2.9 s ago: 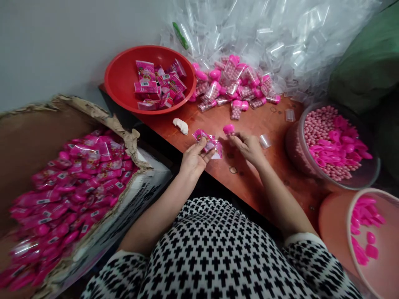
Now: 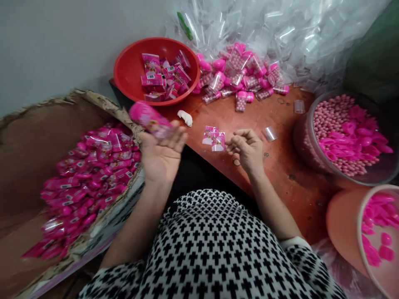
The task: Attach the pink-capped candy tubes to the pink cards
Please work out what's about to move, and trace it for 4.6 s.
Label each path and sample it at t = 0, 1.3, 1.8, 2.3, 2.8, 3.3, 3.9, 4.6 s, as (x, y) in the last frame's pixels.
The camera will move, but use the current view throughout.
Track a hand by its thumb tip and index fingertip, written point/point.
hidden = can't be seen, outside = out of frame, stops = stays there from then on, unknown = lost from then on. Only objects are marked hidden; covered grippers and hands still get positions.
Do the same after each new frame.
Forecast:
pink printed card sleeve: (218, 142) (220, 140) (209, 133) (208, 132) (214, 130) (218, 124) (222, 120) (220, 129)
pink-capped candy tube: (241, 101) (241, 101) (240, 98) (240, 118) (226, 143) (226, 141) (227, 139) (223, 145)
left hand: (149, 124)/(170, 128) (223, 139)/(221, 141) (212, 132)/(208, 138) (204, 125)/(204, 128) (212, 123)/(212, 128) (222, 124)/(220, 129) (229, 132)/(228, 136) (229, 138)/(224, 145)
right hand: (232, 135)/(236, 136) (226, 125)/(229, 126) (234, 103)/(246, 98) (238, 119)/(237, 120) (227, 146)/(228, 142) (227, 146)/(229, 141) (227, 144)/(228, 142) (227, 142)/(232, 144)

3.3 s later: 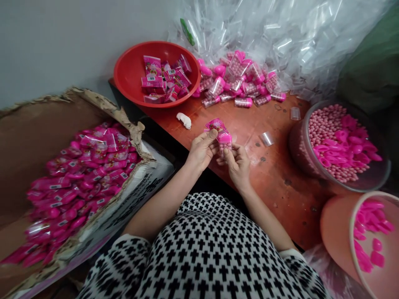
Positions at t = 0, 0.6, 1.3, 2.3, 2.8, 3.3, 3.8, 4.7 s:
pink printed card sleeve: (208, 135) (208, 135) (208, 135) (208, 135) (210, 139) (217, 137) (213, 135) (194, 135)
pink-capped candy tube: (243, 102) (243, 102) (243, 102) (243, 102) (243, 102) (243, 102) (238, 100) (242, 125)
left hand: (221, 128)/(218, 133) (227, 136)/(226, 140) (227, 143)/(222, 149) (129, 135)/(149, 126) (209, 142)/(210, 138) (216, 141)/(217, 143) (214, 140)/(211, 144) (196, 135)/(197, 138)
right hand: (225, 150)/(227, 145) (225, 148)/(226, 146) (225, 146)/(230, 148) (230, 142)/(234, 144) (224, 141)/(226, 144) (215, 139)/(217, 129) (237, 102)/(243, 98) (242, 125)/(248, 122)

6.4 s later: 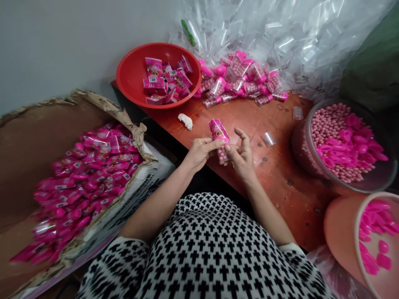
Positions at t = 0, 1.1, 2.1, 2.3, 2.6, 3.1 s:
pink printed card sleeve: (218, 130) (210, 134) hidden hidden hidden hidden
pink-capped candy tube: (223, 150) (214, 151) hidden hidden hidden hidden
left hand: (227, 142)/(225, 149) (222, 144)/(219, 150) (172, 144)/(181, 144) (176, 147)/(184, 147) (175, 147)/(183, 147) (160, 139)/(167, 136)
right hand: (225, 145)/(233, 130) (218, 149)/(225, 147) (159, 75)/(161, 78) (154, 85)/(158, 72) (157, 88)/(158, 76) (149, 77)/(154, 69)

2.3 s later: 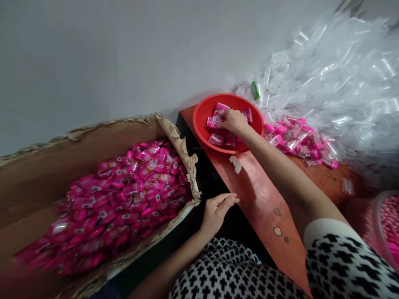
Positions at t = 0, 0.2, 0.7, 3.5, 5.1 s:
pink printed card sleeve: hidden hidden hidden (239, 188) (242, 197)
left hand: (234, 196)/(237, 196) (232, 195)/(236, 195) (227, 187)/(227, 181) unknown
right hand: (220, 126)/(225, 116) (220, 128)/(224, 118) (226, 125)/(232, 120) (241, 193)/(239, 197) (249, 189)/(250, 197)

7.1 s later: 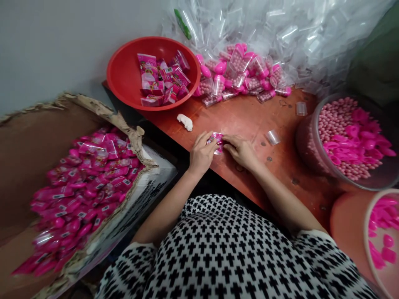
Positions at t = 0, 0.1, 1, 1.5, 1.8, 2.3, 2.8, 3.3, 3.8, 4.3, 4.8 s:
pink printed card sleeve: (216, 142) (214, 140) (211, 137) (203, 134) (203, 136) (206, 137) (207, 135) (209, 130) (214, 127) (217, 130) (227, 141)
pink-capped candy tube: (266, 96) (266, 96) (266, 96) (264, 96) (247, 120) (227, 147) (222, 150) (221, 147) (221, 148) (220, 150) (221, 161)
left hand: (218, 146)/(219, 140) (215, 141)/(216, 135) (216, 143)/(212, 146) (207, 131)/(205, 136) (202, 134)/(203, 135) (204, 131)/(204, 135) (210, 134)/(210, 138) (219, 135)/(220, 141) (225, 137)/(223, 145) (227, 140)/(225, 147) (231, 152)/(225, 159)
right hand: (225, 145)/(220, 140) (224, 135)/(221, 133) (245, 132)/(244, 134) (259, 95)/(268, 97) (244, 120)/(249, 111) (227, 152)/(230, 140) (221, 155)/(227, 143) (220, 154)/(232, 137) (220, 152)/(232, 134) (219, 152)/(230, 135) (233, 136)/(231, 133)

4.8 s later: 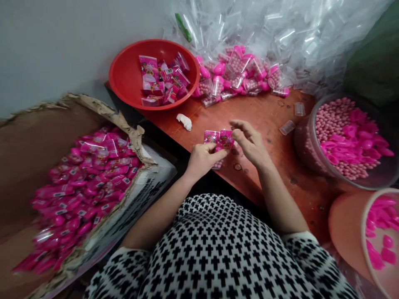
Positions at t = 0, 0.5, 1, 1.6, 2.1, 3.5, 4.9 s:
pink printed card sleeve: (224, 140) (208, 124) (209, 125) (210, 127) (211, 130) hidden hidden
pink-capped candy tube: (218, 159) (213, 145) (216, 144) (215, 149) (215, 151) hidden hidden
pink-capped candy tube: (281, 91) (281, 91) (281, 91) (281, 91) (281, 91) (281, 91) (265, 116)
left hand: (229, 150)/(222, 157) (216, 130)/(215, 139) (217, 135)/(215, 141) (213, 132)/(215, 139) (221, 139)/(222, 145) (214, 143)/(216, 139) (209, 135)/(207, 136)
right hand: (230, 134)/(229, 131) (223, 145)/(225, 141) (221, 150)/(225, 148) (220, 149)/(224, 150) (219, 149)/(222, 149) (224, 140)/(225, 142) (265, 124)/(263, 109)

